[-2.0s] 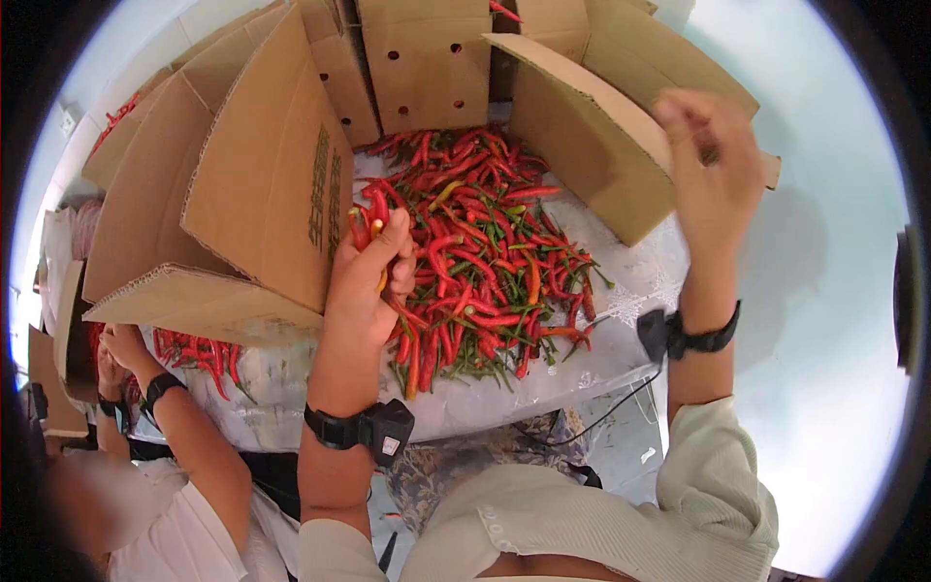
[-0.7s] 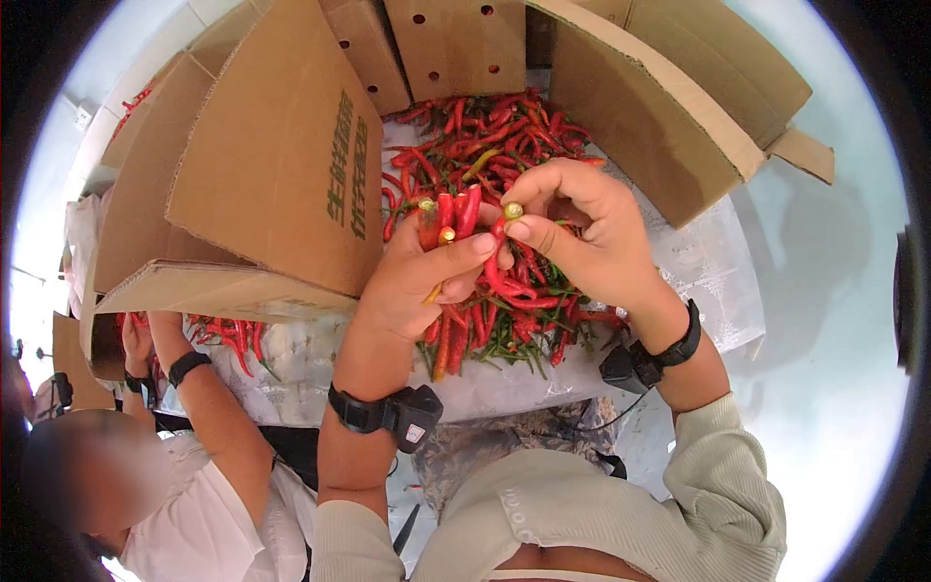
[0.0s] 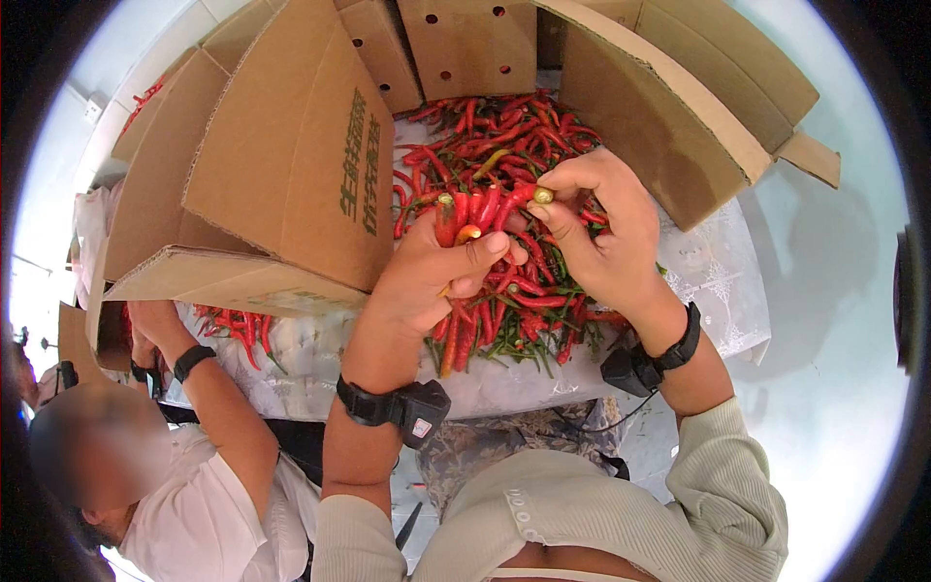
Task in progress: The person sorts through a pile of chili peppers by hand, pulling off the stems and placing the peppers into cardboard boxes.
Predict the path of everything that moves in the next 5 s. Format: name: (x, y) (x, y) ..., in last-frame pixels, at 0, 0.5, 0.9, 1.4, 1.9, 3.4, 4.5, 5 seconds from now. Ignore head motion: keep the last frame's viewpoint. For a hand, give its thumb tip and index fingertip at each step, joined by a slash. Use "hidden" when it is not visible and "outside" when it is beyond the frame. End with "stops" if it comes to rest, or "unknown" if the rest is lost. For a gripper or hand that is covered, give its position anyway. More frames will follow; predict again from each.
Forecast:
bunch of red chili peppers: (468, 214) (460, 211) (444, 205) (423, 198) (425, 198) (399, 194) (428, 202) (400, 194)
curved red chili pepper: (509, 207) (572, 133) (58, 151) hidden hidden hidden hidden hidden
left hand: (501, 239)/(510, 217) (489, 223)/(492, 215) (473, 215)/(472, 201) (453, 190)/(463, 199) (457, 193)/(453, 198) (428, 182)/(431, 186) (475, 202)/(459, 194) (434, 185)/(437, 186)
right hand: (541, 207)/(549, 188) (639, 188)/(698, 148) unknown

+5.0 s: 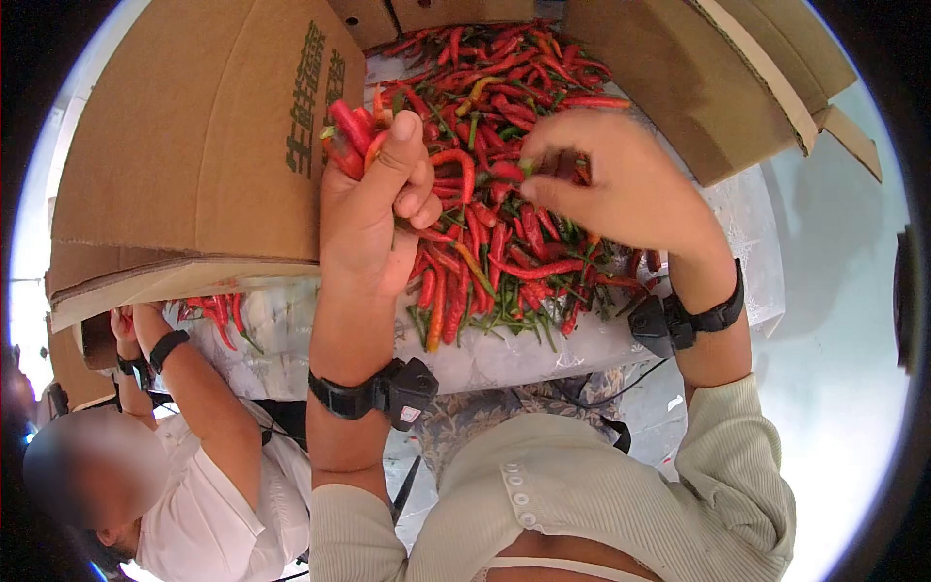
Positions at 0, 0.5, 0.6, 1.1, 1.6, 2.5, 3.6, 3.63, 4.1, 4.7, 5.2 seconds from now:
bunch of red chili peppers: (356, 141) (381, 143) (371, 139) (440, 157) (366, 144) (411, 151) (381, 151) (379, 149) (374, 149) (371, 138) (398, 140)
green chili pepper: hidden (498, 177) (498, 177) (501, 173) (503, 170) (518, 134) hidden hidden hidden hidden hidden
left hand: (401, 126)/(407, 127) (427, 127)/(414, 120) (411, 114)/(412, 118) (509, 176)/(459, 139) (413, 115)/(412, 119) (490, 174)/(441, 131) (461, 161)/(406, 132) (459, 163)/(406, 134) (451, 163)/(394, 128) (411, 125)/(408, 131) (451, 136)/(427, 131)
right hand: (535, 192)/(545, 173) (529, 210)/(549, 194) (535, 231)/(564, 210) (508, 159)/(503, 171) (529, 169)/(520, 145) (508, 142)/(508, 151) unknown

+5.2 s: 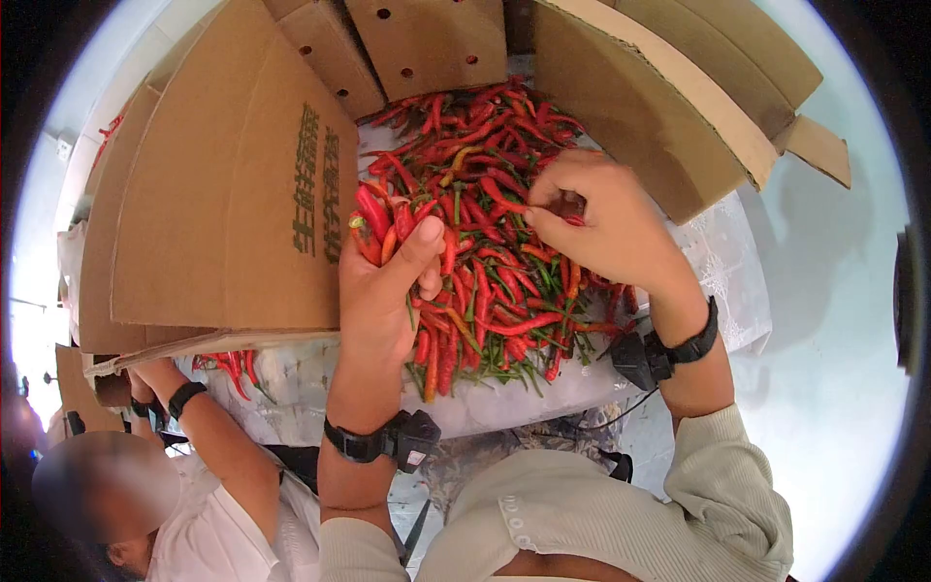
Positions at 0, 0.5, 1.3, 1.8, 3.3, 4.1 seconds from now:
bunch of red chili peppers: (387, 226) (394, 229) (405, 227) (428, 205) hidden hidden
left hand: (431, 221)/(412, 215) (439, 224)/(419, 213) (456, 228)/(434, 225) (500, 217)/(443, 189) (396, 220)/(396, 217) (424, 232)/(435, 213)
right hand: (540, 216)/(549, 207) (533, 205)/(547, 198) (514, 215)/(527, 196) (505, 246)/(503, 221) (462, 267)/(444, 240) (468, 293)/(485, 272)

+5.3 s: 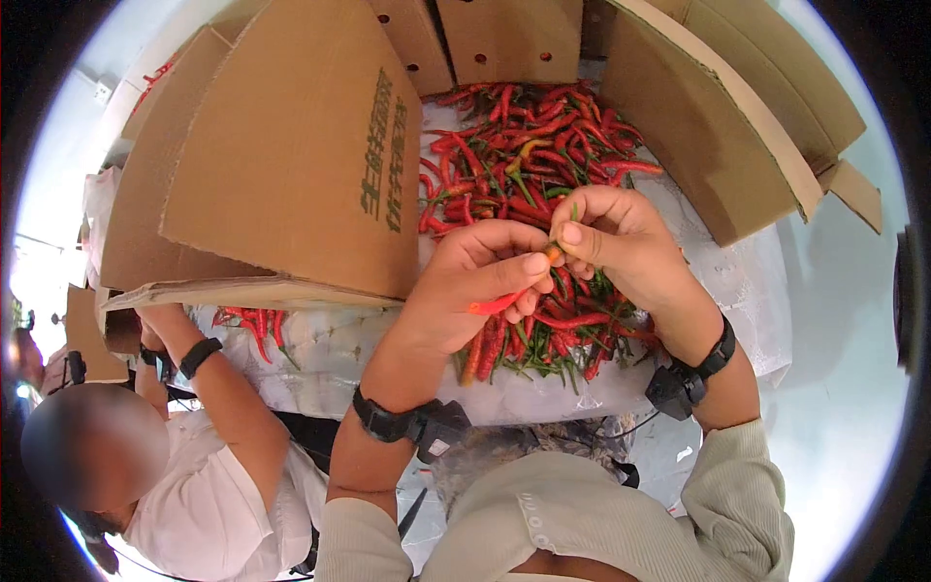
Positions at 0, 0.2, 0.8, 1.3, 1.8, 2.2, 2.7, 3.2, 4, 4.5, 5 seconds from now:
red chili pepper with orange top: (516, 291) (515, 291) (483, 237) (474, 254) (495, 259) (470, 248) hidden hidden hidden hidden hidden
long wavy red chili pepper: (572, 320) (572, 320) (572, 320) (600, 177) (508, 247) (493, 220) hidden hidden hidden hidden hidden
handful of red and orange chili peppers: hidden hidden hidden hidden hidden hidden (459, 242) (458, 233) (462, 223) (430, 233) (430, 227)
hooked yellow-orange chili pepper: hidden hidden (510, 314) (510, 314) (510, 314) (510, 314) (510, 314) (510, 314) (510, 314) (517, 276) (524, 232)
left hand: (536, 257)/(548, 250) (534, 260)/(548, 256) (458, 199)/(479, 180) (475, 207)/(488, 207) (488, 213)/(525, 229) (492, 221)/(509, 195) (476, 209)/(485, 224) (474, 207)/(482, 212) (480, 211)/(485, 212) (442, 200)/(460, 207) (438, 199)/(453, 191)
right hand: (560, 226)/(557, 242) (567, 223)/(559, 240) (596, 273)/(596, 246) (596, 199)/(585, 178) (558, 247)/(538, 216) (562, 262)/(568, 236) (549, 278)/(545, 266) (567, 296)/(592, 276) (529, 301)/(546, 276) (560, 231)/(570, 217) (496, 307)/(511, 279)

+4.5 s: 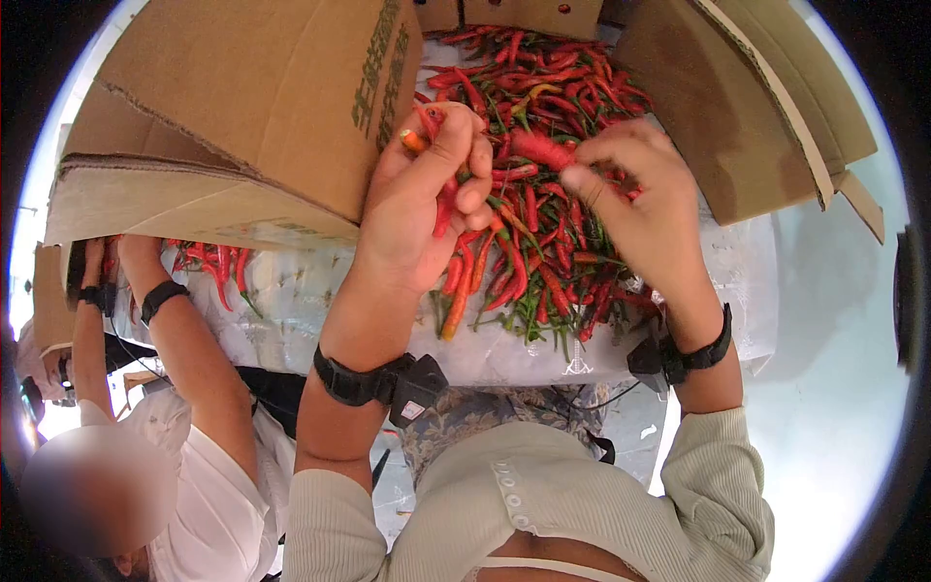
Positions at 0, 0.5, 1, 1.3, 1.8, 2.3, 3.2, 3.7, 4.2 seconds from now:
handful of red and orange chili peppers: (433, 153) (437, 142) (447, 135) (438, 136) (411, 130) (452, 144) (469, 155) (441, 148) (409, 145)
long orange-red chili pepper: (458, 298) (458, 298) (458, 298) (458, 298) (458, 298) (458, 298) (458, 298) (458, 298) (490, 252)
hooked yellow-orange chili pepper: (519, 220) (535, 170) (550, 117) (471, 153) (437, 100) (466, 131) (470, 154) (424, 148) (394, 143)
left hand: (454, 114)/(472, 127) (454, 108)/(469, 107) (491, 136)/(481, 126) (489, 147)/(478, 133) (467, 120)/(454, 119) (514, 152)/(500, 147) (527, 166)/(503, 133) (470, 132)/(497, 126) (435, 125)/(461, 112)
right hand: (577, 173)/(589, 160) (495, 251)/(516, 220) (584, 162)/(581, 158) (531, 215)/(545, 197) (513, 234)/(523, 217) (532, 235)/(549, 197) (546, 211)/(567, 190) (519, 248)/(509, 215) (538, 221)/(536, 201)

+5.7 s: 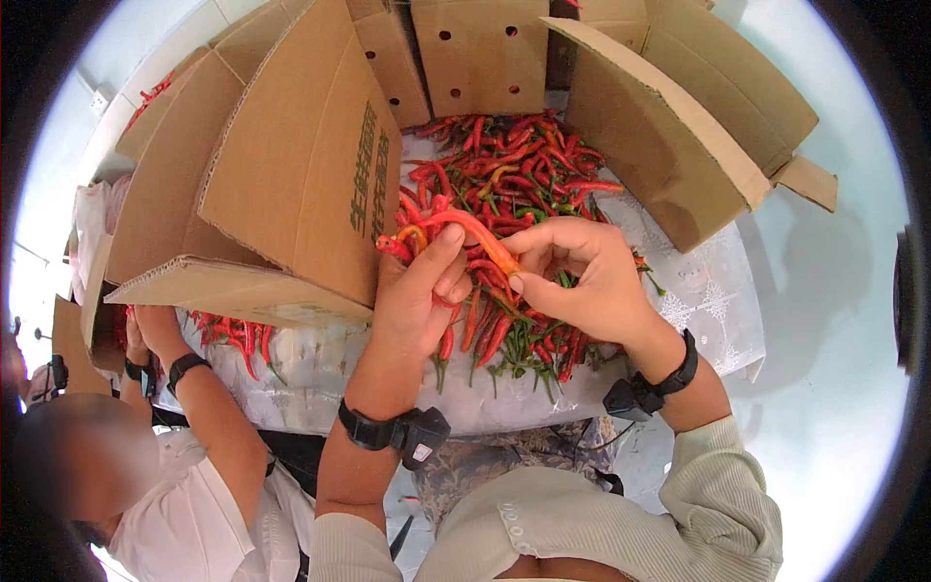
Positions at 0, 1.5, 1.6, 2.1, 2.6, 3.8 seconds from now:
handful of red and orange chili peppers: (415, 233) (398, 240) (401, 239) (401, 238) (458, 251) (464, 262)
hooked yellow-orange chili pepper: (412, 236) (396, 248) (398, 246) (400, 242) (455, 259) (461, 264)
red chili pepper with green stem: (493, 340) (493, 340) (436, 341) (466, 353) (519, 241) (494, 259)
left hand: (452, 229)/(454, 223) (430, 226)/(439, 218) (434, 227)/(440, 218) (443, 229)/(429, 221) (496, 260)/(487, 240) (506, 270)/(499, 256)
right hand: (518, 284)/(511, 249) (490, 316)/(488, 308) (479, 325)/(476, 317) (490, 325)/(480, 319) (536, 240)/(531, 213) (523, 254)/(532, 242)

